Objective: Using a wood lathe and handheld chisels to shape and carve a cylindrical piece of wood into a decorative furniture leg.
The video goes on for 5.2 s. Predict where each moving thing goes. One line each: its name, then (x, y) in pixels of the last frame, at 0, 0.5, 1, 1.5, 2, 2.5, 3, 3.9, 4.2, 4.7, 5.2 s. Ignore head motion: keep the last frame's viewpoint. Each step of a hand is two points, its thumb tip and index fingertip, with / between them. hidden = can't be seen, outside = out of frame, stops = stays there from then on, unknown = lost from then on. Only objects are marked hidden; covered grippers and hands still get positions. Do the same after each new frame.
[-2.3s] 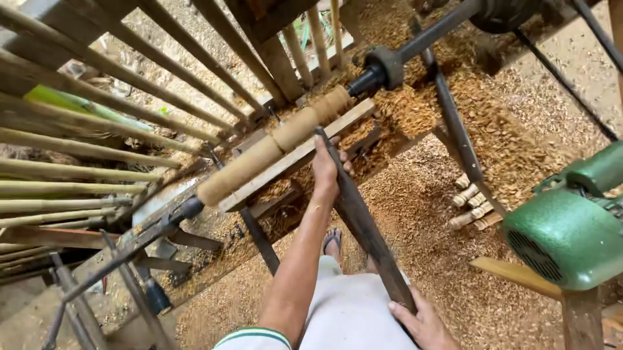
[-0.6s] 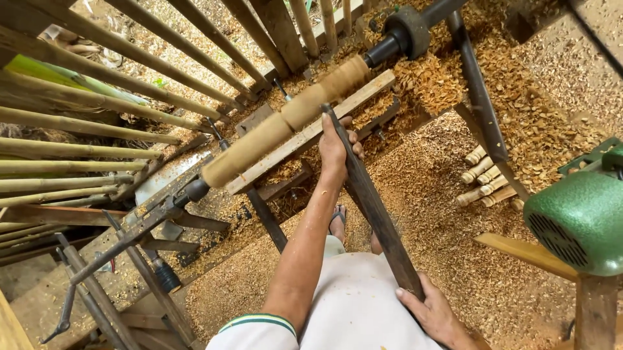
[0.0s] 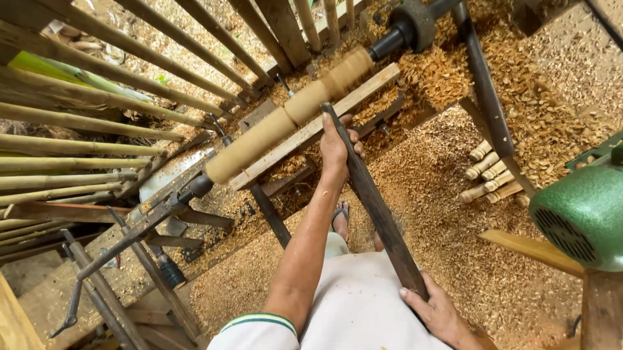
long dark-handled narrow chisel: (376, 204) (374, 202) (373, 205) (374, 209) (374, 209) (370, 207) (370, 212) (369, 212) (369, 211) (368, 215) (368, 218)
left hand: (324, 116)/(351, 119) (325, 115)/(352, 120) (322, 118)/(353, 125) (321, 123)/(349, 124) (322, 124)/(347, 125) (321, 121)/(349, 127) (318, 128)/(344, 128) (318, 129)/(344, 130) (318, 127)/(348, 132) (317, 131)/(344, 132) (314, 134)/(341, 133)

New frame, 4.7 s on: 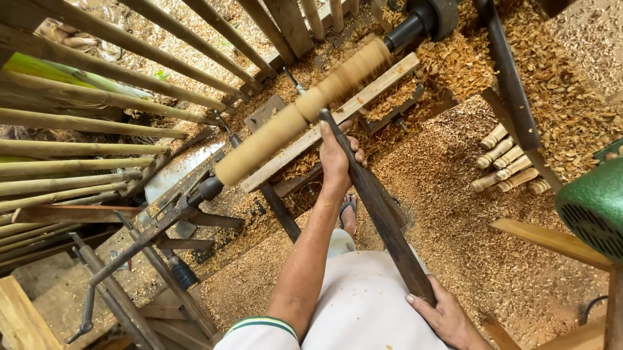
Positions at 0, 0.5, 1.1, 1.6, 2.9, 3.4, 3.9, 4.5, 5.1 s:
left hand: (323, 124)/(351, 123) (319, 128)/(348, 125) (321, 122)/(353, 125) (319, 126)/(351, 128) (315, 132)/(346, 130) (315, 131)/(348, 130) (316, 133)/(346, 133) stops
right hand: (408, 295)/(414, 282) (412, 297)/(414, 279) (407, 294)/(412, 276) (407, 296)/(413, 282) (411, 301)/(417, 286) (414, 303)/(417, 285) (413, 300)/(417, 289) (416, 301)/(418, 284) (420, 302)/(418, 279)

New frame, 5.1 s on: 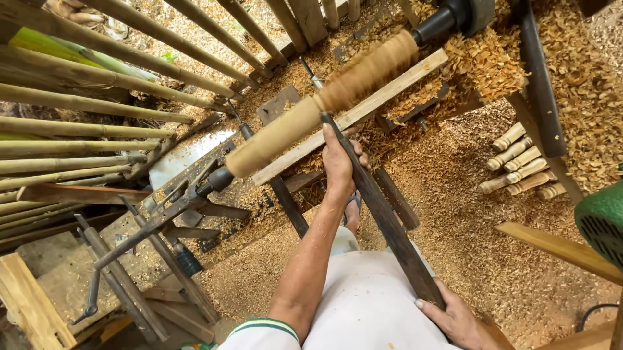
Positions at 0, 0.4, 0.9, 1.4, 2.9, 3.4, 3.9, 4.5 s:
long dark-handled narrow chisel: (384, 213) (377, 226) (293, 323) outside (141, 295) stops
long dark-handled wide gouge: (283, 192) (283, 192) (283, 192) (283, 192) (283, 192) (286, 196) (295, 187) (320, 204)
left hand: (324, 128)/(357, 130) (340, 153)/(364, 145) (283, 276)/(290, 267) (202, 315)/(200, 316) (268, 265)/(250, 261) (306, 228)/(288, 222) (316, 230)/(303, 229) (341, 241)/(344, 232)
right hand: (420, 303)/(419, 278) (426, 293)/(437, 274) (403, 287)/(392, 258) (308, 301)/(302, 283) (397, 219)/(414, 191) (451, 192)/(468, 171) (530, 163)/(558, 142) (356, 249)/(359, 224)

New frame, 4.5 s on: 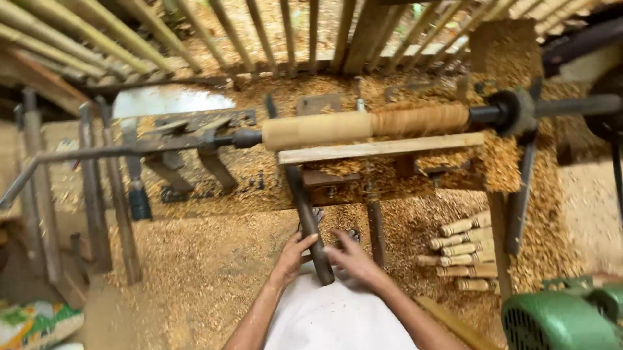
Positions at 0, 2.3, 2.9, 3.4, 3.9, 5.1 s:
long dark-handled wide gouge: (301, 199) (426, 274) (412, 271) (383, 253) (387, 268) (391, 251)
left hand: (315, 237)/(318, 231) (472, 159)/(482, 175) (461, 153)/(470, 171) (454, 144)/(466, 162) (444, 150)/(454, 166) (454, 137)/(465, 154)

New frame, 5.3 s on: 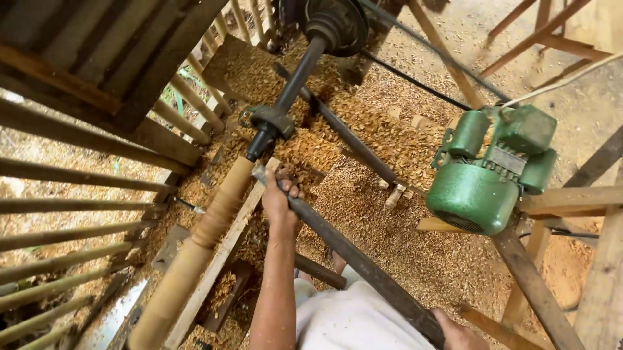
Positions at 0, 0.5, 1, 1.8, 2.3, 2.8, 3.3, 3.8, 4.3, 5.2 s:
long dark-handled wide gouge: (349, 255) (347, 255) (348, 261) (352, 266) (369, 249) (372, 245) (367, 253) (353, 251) (345, 252) (365, 267)
left hand: (266, 174)/(286, 171) (266, 177)/(285, 175) (263, 183)/(283, 180) (261, 194)/(282, 190) (282, 169)/(302, 167) (282, 170)/(302, 168) (277, 175)/(299, 173) (269, 178)/(290, 175) (263, 178)/(285, 175) (271, 191)/(293, 187)

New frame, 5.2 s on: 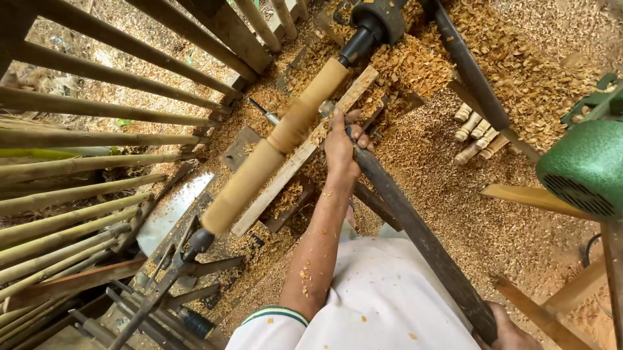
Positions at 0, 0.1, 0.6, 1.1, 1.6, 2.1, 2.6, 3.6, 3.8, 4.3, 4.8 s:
long dark-handled wide gouge: (409, 220) (409, 221) (405, 225) (400, 230) (410, 227) (408, 235) (406, 239) (400, 240) (405, 232) (406, 238) (402, 243)
left hand: (335, 112)/(360, 114) (334, 114)/(359, 116) (331, 119)/(354, 121) (323, 127)/(347, 128) (339, 116)/(362, 119) (335, 122)/(360, 126) (331, 127)/(356, 131) (323, 132)/(347, 135) (324, 125)/(347, 127) (332, 128)/(359, 133) (333, 132)/(359, 136)
right hand: (478, 336)/(488, 301) (478, 334)/(486, 299) (482, 337)/(486, 303) (476, 335)/(481, 302) (478, 342)/(486, 308) outside/(482, 315) outside/(480, 317) (473, 340)/(481, 305) (477, 343)/(480, 318) outside/(481, 330) outside/(476, 325)

